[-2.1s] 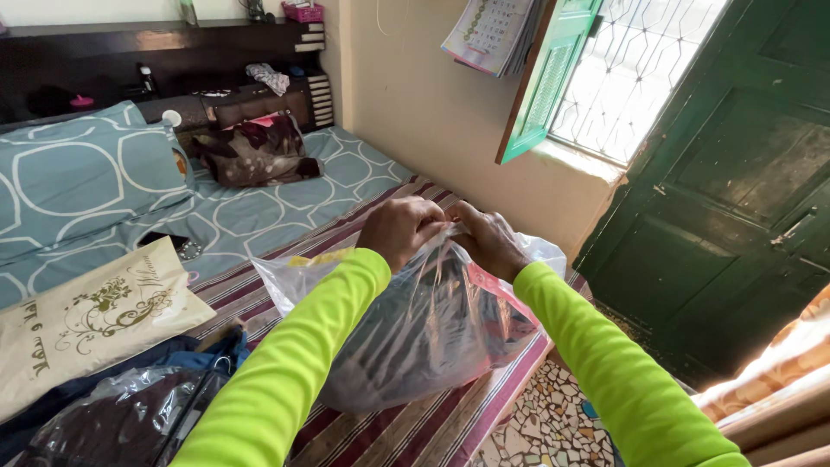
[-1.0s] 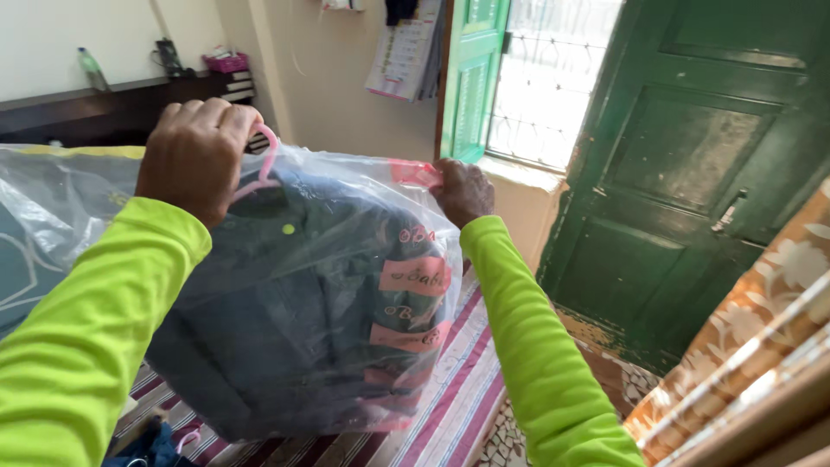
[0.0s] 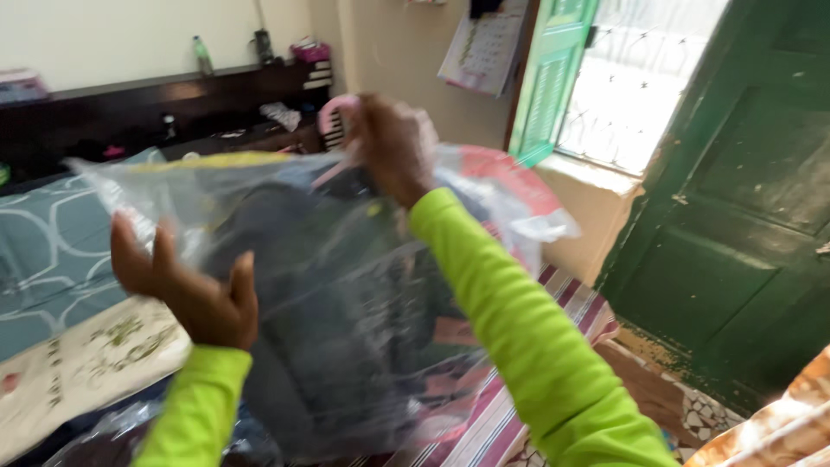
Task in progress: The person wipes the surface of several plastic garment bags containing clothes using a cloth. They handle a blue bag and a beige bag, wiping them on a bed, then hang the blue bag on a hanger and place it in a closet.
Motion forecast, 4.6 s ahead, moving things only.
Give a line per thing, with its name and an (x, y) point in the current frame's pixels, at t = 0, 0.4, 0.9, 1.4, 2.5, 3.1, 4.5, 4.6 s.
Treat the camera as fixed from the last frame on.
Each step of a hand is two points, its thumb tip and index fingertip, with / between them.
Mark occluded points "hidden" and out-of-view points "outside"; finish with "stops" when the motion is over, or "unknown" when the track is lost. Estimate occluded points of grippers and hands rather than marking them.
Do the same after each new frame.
blue jacket in clear plastic bag on pink hanger: (344, 305) (321, 302) outside hidden hidden hidden hidden hidden
left hand: (248, 256)/(169, 224) (277, 407)/(220, 360) outside/(87, 465) unknown
right hand: (345, 105)/(351, 115) (337, 60)/(338, 78) (528, 211)/(504, 214) unknown

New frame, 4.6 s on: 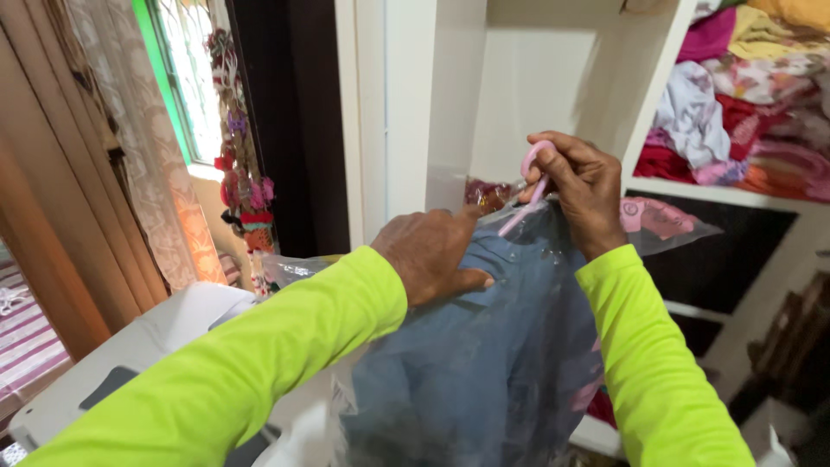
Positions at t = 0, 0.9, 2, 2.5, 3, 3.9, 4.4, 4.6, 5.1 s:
blue jacket in clear plastic bag on pink hanger: (480, 363) (519, 191) (471, 95) (463, 113) (460, 137) (467, 105) (471, 115) stops
left hand: (488, 284)/(464, 225) (520, 93)/(513, 69) outside outside (463, 5)/outside (476, 207)/(483, 184) (476, 233)/(476, 227) (500, 182)/(510, 145) (501, 111)/(501, 55)
right hand: (543, 150)/(532, 141) (567, 3)/outside outside outside (486, 27)/(485, 6) (491, 162)/(502, 161) (500, 192)/(509, 197) (508, 161)/(516, 158) (492, 113)/(510, 92)

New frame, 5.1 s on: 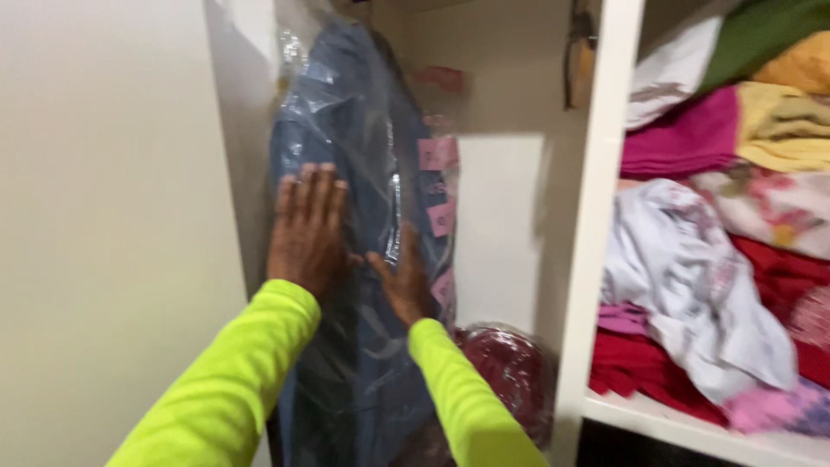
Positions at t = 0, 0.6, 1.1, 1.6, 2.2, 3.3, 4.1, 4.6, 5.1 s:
left hand: (358, 263)/(339, 182) (315, 300)/(294, 233) (251, 419)/(241, 344) outside unknown
right hand: (370, 257)/(403, 224) (319, 296)/(340, 254) (269, 396)/(301, 334) outside unknown

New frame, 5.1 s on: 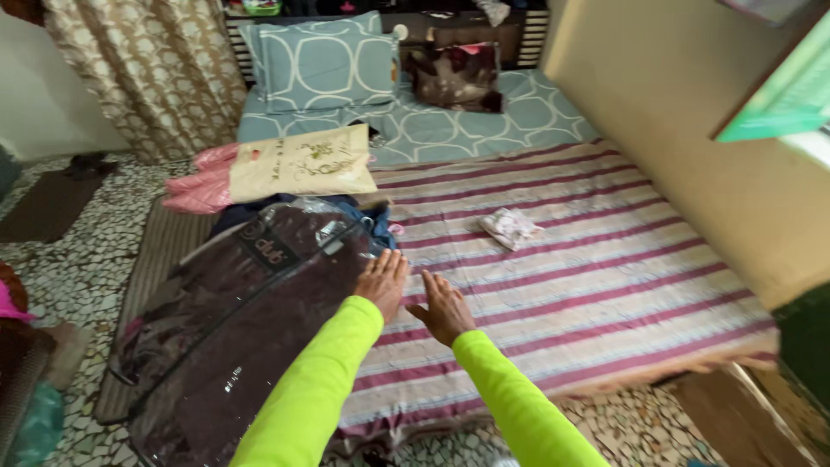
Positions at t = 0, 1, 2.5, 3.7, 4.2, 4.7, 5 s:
pink jacket in beige printed bag on hanger: (285, 166) (285, 166) (286, 167) (333, 153) (415, 106) (551, 128) (667, 161)
left hand: (397, 288)/(403, 256) (376, 228)/(367, 192) (374, 237)/(346, 216) (354, 174)/(337, 144) (411, 55)/outside (564, 22)/outside (668, 51)/(651, 21)
right hand: (408, 307)/(427, 270) (392, 213)/(398, 189) (367, 175)/(372, 167) (365, 153)/(373, 158) (428, 38)/(427, 28) (587, 19)/outside (671, 49)/(652, 18)

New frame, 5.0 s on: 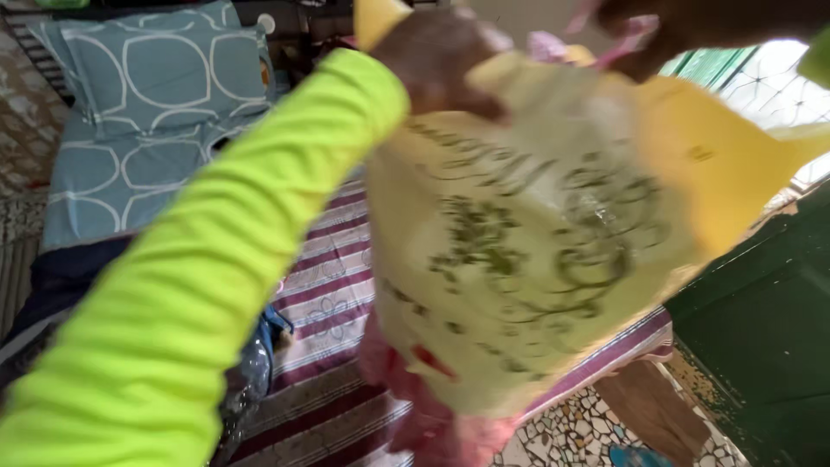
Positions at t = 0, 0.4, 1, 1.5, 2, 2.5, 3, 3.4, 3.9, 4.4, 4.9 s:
pink jacket in beige printed bag on hanger: (532, 259) (607, 234) (454, 336) (449, 339) (440, 349) (435, 348) (429, 352) stops
white patterned wiping cloth: (410, 254) (410, 254) (410, 254) (410, 254) (410, 254) (410, 254) (410, 251) (403, 246) (435, 361) (425, 371) (419, 392)
left hand: (510, 122)/(487, 72) (588, 109)/(575, 62) (358, 367)/(321, 363) (347, 341)/(328, 356) (352, 375)/(343, 383) (310, 384)/(295, 396) (291, 381)/(293, 381) (299, 375)/(279, 373) (432, 355)/(419, 338) (396, 370)/(383, 375) (376, 364)/(384, 364)
right hand: (514, 118)/(485, 73) (505, 120)/(501, 95) (450, 377)/(437, 348) (478, 339)/(506, 317) (476, 328)/(490, 306) (499, 315)/(502, 308) (410, 280)/(412, 256) (424, 255)/(421, 249) (460, 323)/(444, 322) (458, 320)/(457, 317) (413, 428)/(401, 380)

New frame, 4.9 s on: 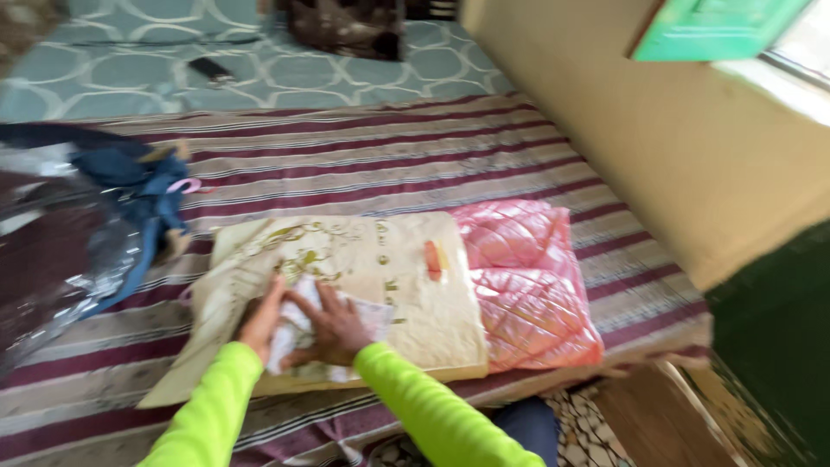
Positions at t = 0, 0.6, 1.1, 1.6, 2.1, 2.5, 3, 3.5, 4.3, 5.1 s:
pink jacket in beige printed bag on hanger: (370, 296) (370, 296) (370, 296) (373, 331) (364, 334) (339, 341) (344, 352) (353, 333) (342, 316) (345, 317)
white patterned wiping cloth: (331, 331) (328, 321) (320, 327) (418, 289) (366, 307) (448, 256) (403, 237) (437, 210) (457, 386) (460, 386)
left hand: (277, 279)/(295, 288) (216, 336)/(207, 350) (204, 418)/(209, 411) (172, 366)/(182, 371) (140, 331)/(148, 336) (116, 348)/(115, 357) (124, 333)/(128, 340) (107, 315)/(115, 305) (100, 314)/(107, 306) (109, 326)/(117, 317)
right hand: (294, 361)/(290, 292) (298, 345)/(286, 310) (302, 345)/(273, 312) (389, 297)/(385, 267) (361, 314)/(341, 287) (438, 254)/(445, 235) (395, 236)/(402, 237) (437, 211)/(443, 199) (446, 398)/(462, 365) (446, 399)/(453, 382)

